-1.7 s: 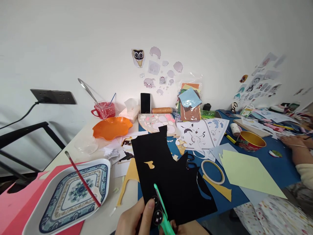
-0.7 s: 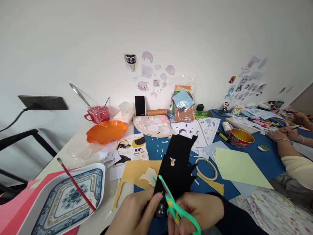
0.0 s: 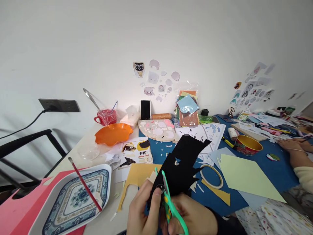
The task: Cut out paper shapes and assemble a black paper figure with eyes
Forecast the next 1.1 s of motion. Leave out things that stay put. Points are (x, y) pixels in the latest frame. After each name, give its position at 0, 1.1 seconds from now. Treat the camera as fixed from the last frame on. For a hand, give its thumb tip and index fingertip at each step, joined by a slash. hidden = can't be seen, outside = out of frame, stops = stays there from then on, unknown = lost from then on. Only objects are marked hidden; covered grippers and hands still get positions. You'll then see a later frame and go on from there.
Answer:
right hand: (170, 232)/(164, 233) (159, 232)/(167, 231)

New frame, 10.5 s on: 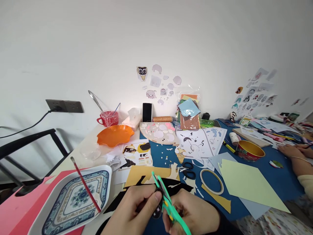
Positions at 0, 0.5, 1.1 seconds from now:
green scissors: (169, 205) (170, 206) (176, 195)
black paper sheet: (167, 185) (167, 186) (143, 178)
left hand: (160, 194)/(158, 212) (161, 196)/(157, 215) (161, 194)/(153, 217)
right hand: outside outside/(176, 233) (171, 225)/(174, 219)

